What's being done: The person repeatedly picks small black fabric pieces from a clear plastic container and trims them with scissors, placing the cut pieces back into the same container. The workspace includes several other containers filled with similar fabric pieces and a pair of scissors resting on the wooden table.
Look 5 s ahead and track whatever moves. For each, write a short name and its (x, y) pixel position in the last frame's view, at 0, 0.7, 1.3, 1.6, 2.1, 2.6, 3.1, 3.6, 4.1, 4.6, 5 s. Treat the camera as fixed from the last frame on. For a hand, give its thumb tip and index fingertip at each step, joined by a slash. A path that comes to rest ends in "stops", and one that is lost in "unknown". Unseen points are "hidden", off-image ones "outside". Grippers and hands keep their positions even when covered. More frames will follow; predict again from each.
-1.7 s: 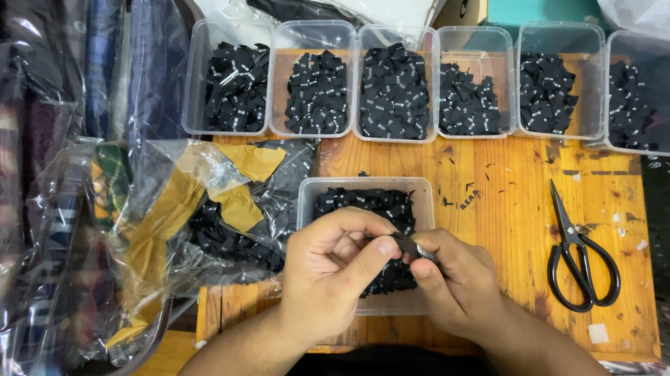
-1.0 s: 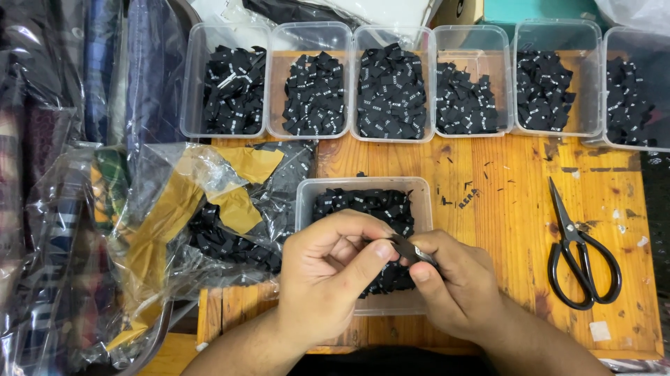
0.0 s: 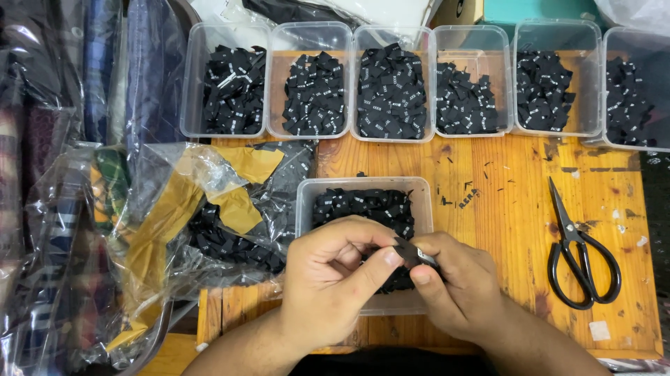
small black thread snips: (421, 256) (420, 256) (421, 258) (422, 258) (447, 241) (462, 228) (449, 229) (471, 217) (477, 193) (450, 181) (454, 177)
small black fabric label: (396, 249) (395, 249) (398, 252) (399, 251) (398, 243) (414, 248) (407, 249) (337, 237) hidden hidden hidden
left hand: (395, 252)/(397, 246) (394, 253)/(393, 247) (397, 255)/(398, 252) (397, 255)/(398, 250) (394, 251)/(394, 218) (416, 268)/(419, 237) (402, 256)/(400, 231) (347, 235)/(333, 220) (233, 138)/(227, 116) (296, 164)/(298, 151) (347, 216)/(360, 210)
right hand: (420, 272)/(405, 258) (417, 271)/(406, 262) (418, 272)/(406, 258) (416, 270)/(404, 261) (433, 261)/(420, 236) (436, 242)/(431, 254) (429, 246)/(417, 242) (458, 237)/(441, 206) (456, 201)/(453, 183) (423, 197)/(435, 161) (436, 190)/(439, 158)

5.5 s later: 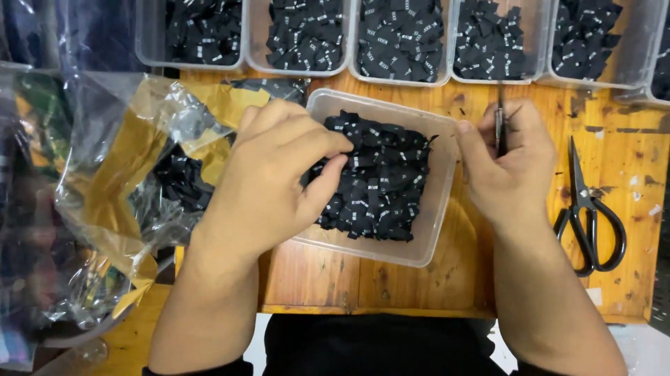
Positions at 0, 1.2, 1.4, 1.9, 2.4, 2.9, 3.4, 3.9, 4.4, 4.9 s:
small black thread snips: (500, 123) (483, 125) (482, 127) (480, 126) (480, 122) (483, 123) (482, 122) (521, 130) (594, 199) (550, 186)
small black fabric label: hidden hidden hidden hidden hidden hidden hidden hidden (496, 215) (473, 174)
left hand: (341, 158)/(346, 152) (399, 189)/(408, 181) (404, 181)/(401, 181) (421, 178)/(413, 188) (392, 209)/(408, 206) (384, 211)/(396, 159) (395, 232)/(397, 166) (418, 252)/(418, 187) (496, 240)/(595, 140) (484, 182)/(493, 167)
right hand: (465, 123)/(484, 130) (439, 142)/(469, 137) (439, 140)/(469, 137) (437, 139)/(468, 136) (436, 136)/(464, 135) (438, 135)/(470, 142) (437, 134)/(469, 141) (469, 128)/(502, 151) (504, 205)/(481, 173) (477, 177)/(475, 169)

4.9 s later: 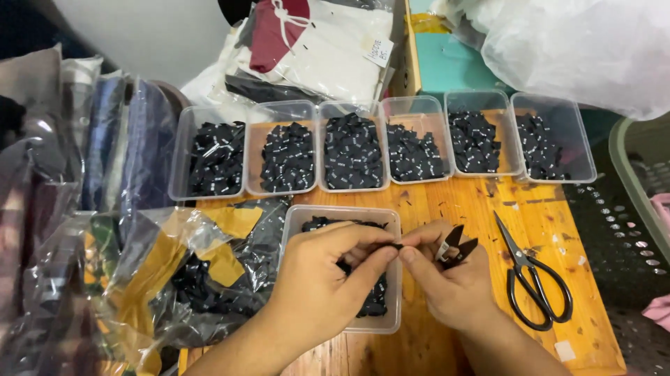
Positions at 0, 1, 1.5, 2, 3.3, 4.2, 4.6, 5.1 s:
small black thread snips: (453, 250) (408, 249) (409, 251) stops
small black fabric label: (395, 248) (387, 230) (397, 235) (398, 238) (397, 237) (400, 237) stops
left hand: (389, 251)/(395, 241) (384, 236)/(387, 233) (393, 240)/(395, 233) (394, 244)/(397, 237) (396, 243)/(398, 238) (397, 244)/(400, 237) stops
right hand: (405, 249)/(404, 244) (418, 261)/(390, 264) (412, 265)/(396, 264) (412, 266)/(397, 264) (410, 263)/(397, 262) (415, 266)/(400, 266) stops

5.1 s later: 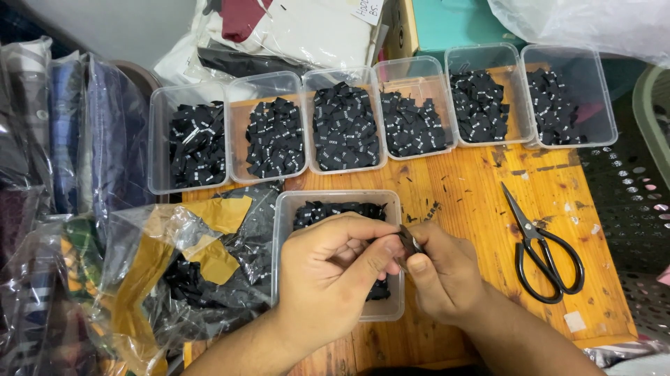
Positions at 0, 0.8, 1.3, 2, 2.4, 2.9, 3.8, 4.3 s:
small black thread snips: (411, 242) (418, 237) (412, 243) (427, 232) (433, 230) (469, 239) (450, 226) (455, 217)
small black fabric label: (398, 234) (399, 234) (399, 235) (399, 225) (403, 231) (421, 218) (407, 241) (402, 232)
left hand: (397, 243)/(399, 234) (397, 243)/(400, 234) (399, 244)/(400, 235) (385, 240)/(401, 233) (372, 253)/(406, 228) (397, 267)/(428, 229) (389, 253)/(393, 253) (396, 239)/(394, 219)
right hand: (414, 258)/(401, 253) (424, 255)/(411, 262) (416, 258)/(398, 252) (432, 247)/(417, 255) (438, 250)/(420, 252) (426, 243)/(422, 235) (418, 233)/(420, 238) (436, 231)/(425, 220)

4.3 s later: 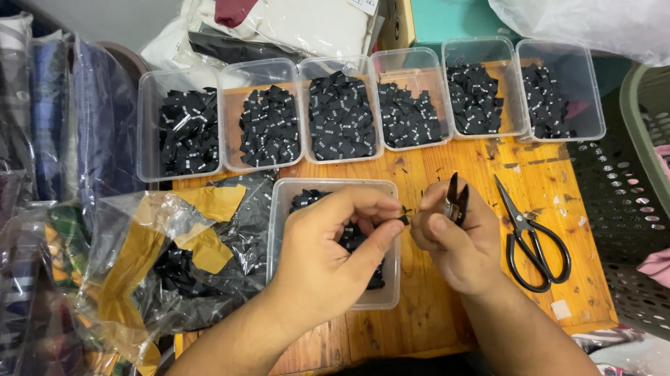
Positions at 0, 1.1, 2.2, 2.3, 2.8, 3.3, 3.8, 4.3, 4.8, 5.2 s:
small black thread snips: (454, 205) (404, 226) (405, 227) (405, 228) (404, 228) (406, 228) (423, 212) (425, 213) (422, 209) (428, 206)
left hand: (397, 225)/(395, 206) (387, 224)/(384, 204) (389, 224)/(383, 206) (391, 224)/(385, 205) (388, 223)/(383, 207) (390, 225)/(385, 206) (125, 145)/(151, 119) (168, 163)/(197, 148) (287, 223)/(328, 212) (285, 233)/(297, 240)
right hand: (435, 218)/(424, 208) (414, 243)/(400, 241) (412, 242)/(401, 240) (413, 242)/(403, 241) (411, 239)/(399, 236) (416, 242)/(402, 238) (429, 226)/(414, 224) (431, 229)/(416, 225) (427, 222)/(412, 221) (432, 221)/(419, 217)

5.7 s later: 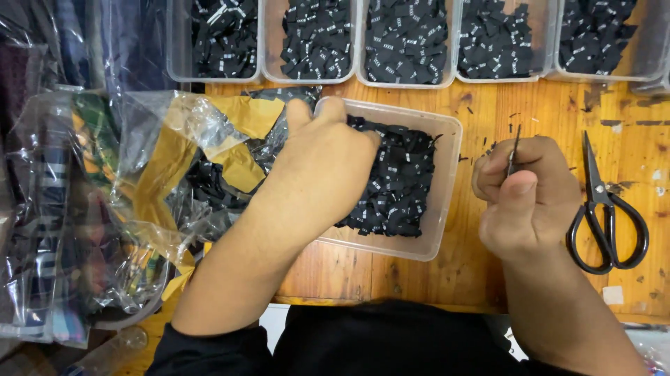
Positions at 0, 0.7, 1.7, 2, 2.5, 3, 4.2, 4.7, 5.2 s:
small black thread snips: (513, 159) (503, 155) (499, 157) (496, 155) (479, 171) (498, 171) (500, 164) (513, 153) (512, 157)
small black fabric label: hidden hidden hidden hidden (426, 173) (445, 177) (447, 179) (461, 171) (455, 180)
left hand: (335, 166)/(352, 172) (339, 172)/(367, 167) (346, 165)/(351, 177) (349, 169)/(361, 181) (416, 177)/(412, 174) (439, 186)/(458, 134) (433, 194)/(474, 124) (451, 184)/(469, 148) (451, 181)/(467, 163)
right hand: (519, 178)/(494, 173) (508, 175)/(484, 167) (505, 176)/(483, 171) (505, 176)/(482, 169) (456, 182)/(440, 175) (453, 182)/(455, 187) (450, 182)/(455, 177) (468, 171)/(467, 175) (464, 178)/(462, 182)

